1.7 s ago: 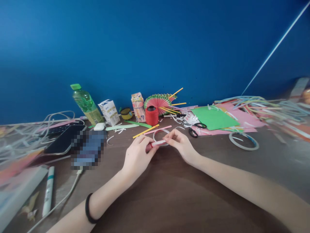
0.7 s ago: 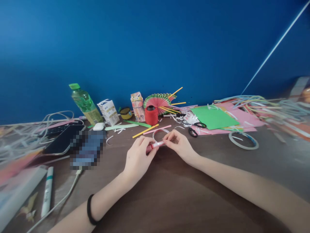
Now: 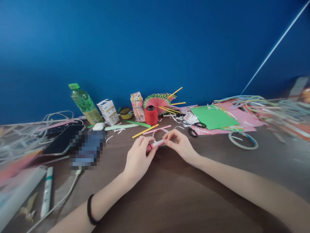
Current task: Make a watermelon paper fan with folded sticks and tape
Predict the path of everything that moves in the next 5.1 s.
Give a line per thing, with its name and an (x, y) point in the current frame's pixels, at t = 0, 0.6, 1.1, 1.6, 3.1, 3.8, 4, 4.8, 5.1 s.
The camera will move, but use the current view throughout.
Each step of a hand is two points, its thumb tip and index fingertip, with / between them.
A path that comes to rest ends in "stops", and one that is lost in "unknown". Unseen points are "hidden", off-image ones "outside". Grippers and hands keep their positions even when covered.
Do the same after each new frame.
pleated watermelon paper fan: (154, 146) (160, 142) (153, 169) (157, 146) (163, 148) stops
strip of white tape: (158, 143) (167, 113) (152, 116) (154, 130) (160, 146) stops
left hand: (153, 146)/(154, 141) (157, 149)/(160, 144) (162, 152)/(163, 137) (150, 137)/(146, 132) (161, 152)/(162, 140) (161, 153)/(159, 148) (161, 153)/(157, 152) stops
right hand: (165, 140)/(170, 140) (170, 131)/(173, 120) (165, 142)/(164, 125) (170, 135)/(171, 132) (165, 139)/(170, 143) stops

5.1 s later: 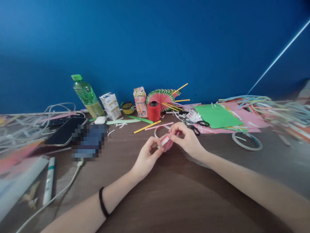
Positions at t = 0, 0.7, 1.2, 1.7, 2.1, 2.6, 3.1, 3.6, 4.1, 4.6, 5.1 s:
left hand: (164, 148)/(159, 149) (164, 150)/(161, 151) (164, 151)/(161, 151) (166, 151)/(163, 152) (167, 152)/(164, 151) (168, 151)/(167, 149) (167, 151)/(165, 143) (170, 154)/(167, 136) (169, 152)/(166, 137) (169, 153)/(167, 137) (163, 146)/(165, 135)
right hand: (169, 135)/(175, 137) (170, 133)/(175, 136) (170, 134)/(175, 137) (170, 135)/(175, 137) (169, 135)/(172, 132) (169, 135)/(170, 135) (168, 135)/(169, 135) (168, 134)/(163, 133) (166, 143)/(163, 132) (165, 147)/(164, 135) (167, 140)/(164, 134)

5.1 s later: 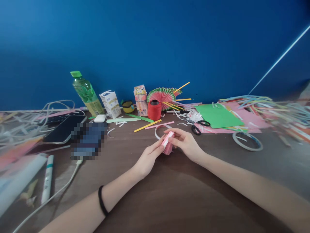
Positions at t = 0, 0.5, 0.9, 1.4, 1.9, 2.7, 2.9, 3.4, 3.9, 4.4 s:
pleated watermelon paper fan: (168, 144) (168, 143) (167, 136) (156, 156) (152, 143) (133, 144) stops
white double-sided tape roll: (162, 131) (162, 131) (162, 131) (162, 131) (167, 130) (165, 135) (162, 135) (160, 146) (170, 142) (165, 137)
left hand: (164, 146)/(166, 135) (165, 145)/(167, 135) (142, 133)/(148, 129) (163, 161)/(166, 138) (148, 149)/(158, 140) (156, 142)/(159, 140) (157, 142)/(158, 146) (168, 160)/(169, 153) (166, 161)/(174, 152) (163, 144)/(165, 148)
right hand: (168, 139)/(165, 133) (168, 139)/(166, 134) (171, 135)/(171, 131) (164, 159)/(160, 153) (174, 138)/(169, 136) (177, 132)/(171, 132) (175, 134)/(169, 126) (169, 142)/(163, 136) (171, 137)/(168, 134) (172, 134)/(170, 123)

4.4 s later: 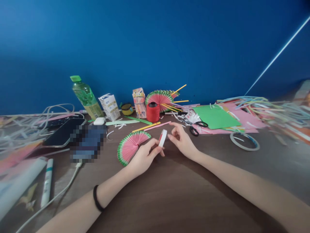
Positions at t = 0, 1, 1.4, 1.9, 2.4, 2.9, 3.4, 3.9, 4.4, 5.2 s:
white double-sided tape roll: (162, 139) (152, 138) (151, 138) (153, 137) (156, 139) (156, 138) (154, 139) (154, 139) (153, 140) (151, 140)
left hand: (160, 146)/(163, 150) (157, 145)/(158, 143) (158, 146)/(161, 144) (157, 146)/(159, 143) (156, 146)/(157, 148) (158, 149)/(160, 148) (158, 150)/(159, 150) (158, 151)/(158, 152) (157, 150)/(158, 149) (156, 151)/(156, 153)
right hand: (169, 136)/(168, 125) (168, 147)/(156, 139) (168, 148)/(159, 142) (167, 149)/(156, 145) (165, 150)/(158, 147) (164, 149)/(162, 150) (164, 148)/(163, 151) (164, 148)/(163, 152) (163, 148)/(162, 148) (164, 150)/(162, 152)

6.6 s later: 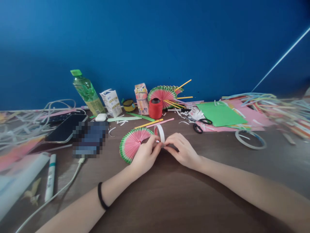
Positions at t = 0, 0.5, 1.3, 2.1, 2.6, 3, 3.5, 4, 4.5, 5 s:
white double-sided tape roll: (159, 135) (158, 136) (157, 136) (156, 136) (159, 135) (157, 135) (155, 136) (152, 133) stops
left hand: (160, 145)/(160, 146) (160, 147)/(162, 146) (161, 147)/(162, 144) (162, 146)/(161, 139) (162, 145)/(164, 143) (161, 142)/(162, 140) (161, 144)/(161, 136) (159, 140)/(159, 135) (160, 143)/(157, 126) (157, 141)/(161, 130)
right hand: (166, 146)/(165, 147) (166, 148)/(166, 152) (167, 147)/(164, 151) (166, 152)/(163, 155) (167, 152)/(162, 155) (166, 155)/(162, 160) (167, 155)/(162, 158) (165, 165)/(161, 169) (166, 160)/(162, 164) (166, 165)/(161, 170)

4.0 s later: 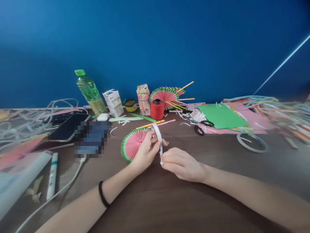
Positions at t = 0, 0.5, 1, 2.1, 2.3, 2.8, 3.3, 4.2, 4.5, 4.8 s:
pleated watermelon paper fan: (135, 143) (135, 143) (135, 143) (135, 143) (135, 143) (135, 143) (144, 137) (165, 143) (168, 147) (169, 152)
white double-sided tape roll: (155, 135) (157, 134) (157, 134) (165, 140) (165, 141) (165, 145) (175, 126) stops
crinkled strip of white tape: (161, 155) (163, 154) (161, 156) (170, 149) (189, 164) (186, 158) (186, 162) (180, 153) (185, 152) hidden
left hand: (161, 141)/(161, 136) (162, 144)/(160, 127) (159, 142)/(163, 131) (163, 146)/(168, 150) (161, 147)/(167, 152) (165, 152)/(169, 149) (143, 148)/(144, 140) (167, 155)/(167, 139) (166, 143)/(162, 134) (165, 138)/(165, 124)
right hand: (167, 167)/(163, 170) (168, 161)/(164, 165) (168, 166)/(163, 171) (179, 142)/(181, 141) (184, 147)/(184, 145) (180, 145)/(180, 143) (174, 156)/(177, 154) (168, 139)/(175, 139) (170, 142)/(180, 139) (171, 148)/(178, 146)

